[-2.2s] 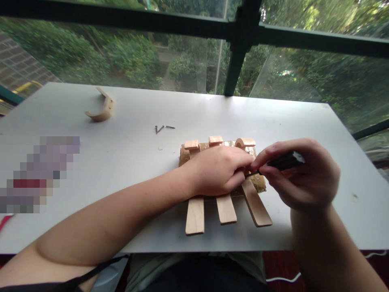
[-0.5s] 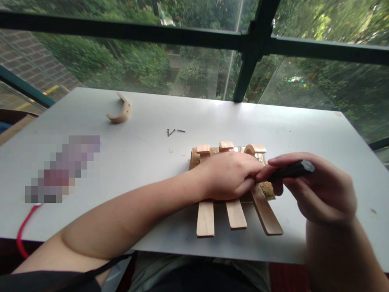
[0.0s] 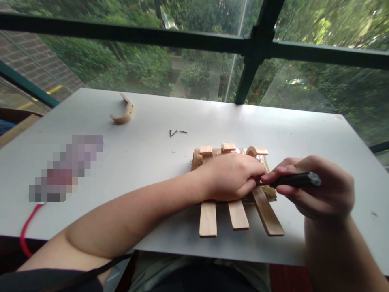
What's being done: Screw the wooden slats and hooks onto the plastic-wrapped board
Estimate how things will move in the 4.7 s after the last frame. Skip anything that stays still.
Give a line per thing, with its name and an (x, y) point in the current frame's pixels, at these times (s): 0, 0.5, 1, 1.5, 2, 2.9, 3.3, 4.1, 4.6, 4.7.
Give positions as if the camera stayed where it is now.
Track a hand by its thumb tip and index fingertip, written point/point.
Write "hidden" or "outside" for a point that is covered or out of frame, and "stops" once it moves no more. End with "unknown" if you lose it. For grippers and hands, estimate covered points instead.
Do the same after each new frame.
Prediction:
black-handled screwdriver: (289, 180) (292, 172) (292, 176) (288, 184) (287, 183) (297, 184) (295, 179) (290, 178) (292, 180) (293, 182)
plastic-wrapped board with wooden hooks: (234, 182) (233, 182) (233, 181) (233, 180) (232, 181) (233, 181) (232, 181) (227, 178) stops
left hand: (254, 179)/(257, 185) (253, 177)/(258, 185) (258, 181)/(260, 185) (267, 188)/(265, 185) (263, 186)/(265, 187) (264, 178)/(268, 185) (261, 175)/(268, 181) (226, 165)/(228, 152) (234, 155)/(232, 147) (221, 131)/(226, 132)
right hand: (276, 192)/(284, 174) (282, 176)/(283, 167) (278, 181)/(280, 169) (280, 194)/(280, 172) (292, 193)/(299, 173) (300, 193)/(287, 178) (302, 186)/(287, 175) (295, 182)/(282, 173) (288, 182)/(280, 176) (291, 186)/(280, 178)

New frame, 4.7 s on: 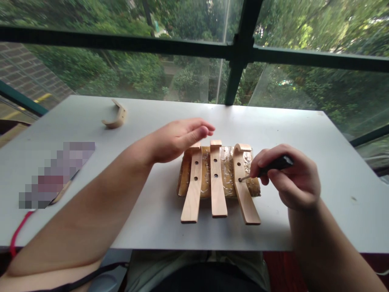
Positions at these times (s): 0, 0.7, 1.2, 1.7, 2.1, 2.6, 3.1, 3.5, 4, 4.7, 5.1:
black-handled screwdriver: (269, 168) (264, 165) (261, 161) (262, 160) (265, 166) (261, 171) (262, 171) (264, 167) (259, 172) (259, 165) (262, 169)
dark metal screw: (163, 134) (163, 134) (160, 135) (158, 136) (158, 135) (159, 135) (164, 135) (165, 137) (164, 136) (167, 138) (182, 139)
left hand: (207, 128)/(213, 130) (157, 137)/(160, 128) (163, 137)/(162, 131) (163, 135)/(161, 134) (162, 134)/(161, 134) (161, 136)/(161, 134) (162, 137)/(162, 135) (164, 137)/(162, 136) (163, 137)/(162, 136) (166, 137)/(165, 137) (181, 137)/(181, 140)
right hand: (268, 172)/(259, 166) (271, 170)/(259, 162) (260, 168)/(257, 160) (261, 163)/(258, 155) (267, 170)/(256, 157) (255, 180)/(251, 174) (250, 183)/(255, 173) (256, 178)/(256, 162) (256, 181)/(251, 171) (253, 175)/(260, 151) (262, 176)/(254, 166)

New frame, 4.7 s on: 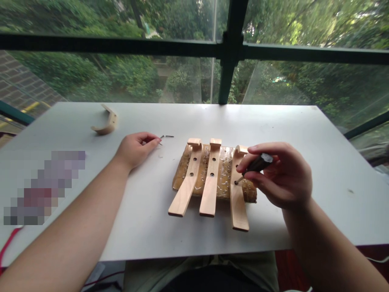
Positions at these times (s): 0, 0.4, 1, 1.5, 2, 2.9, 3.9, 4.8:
dark metal screw: (160, 143) (174, 144) hidden hidden hidden hidden hidden hidden
left hand: (160, 141)/(159, 141) (174, 141)/(175, 144) (181, 148)/(179, 150) (179, 148)/(181, 148) (176, 151)/(179, 148) (182, 158)/(189, 147) (184, 164)/(188, 139) (187, 167)/(190, 144)
right hand: (248, 177)/(253, 152) (257, 178)/(248, 168) (249, 177)/(253, 168) (251, 168)/(255, 144) (263, 168)/(252, 151) (249, 178)/(257, 166) (250, 177)/(246, 164) (250, 178)/(257, 163)

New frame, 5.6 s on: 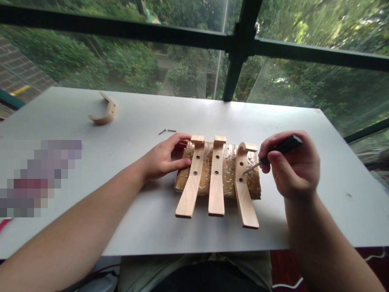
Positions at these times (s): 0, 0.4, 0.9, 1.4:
black-handled screwdriver: (274, 153) (275, 150) (274, 145) (260, 150)
right hand: (269, 153)/(274, 144) (269, 153)/(277, 144) (263, 145)/(259, 140) (250, 152)/(244, 147)

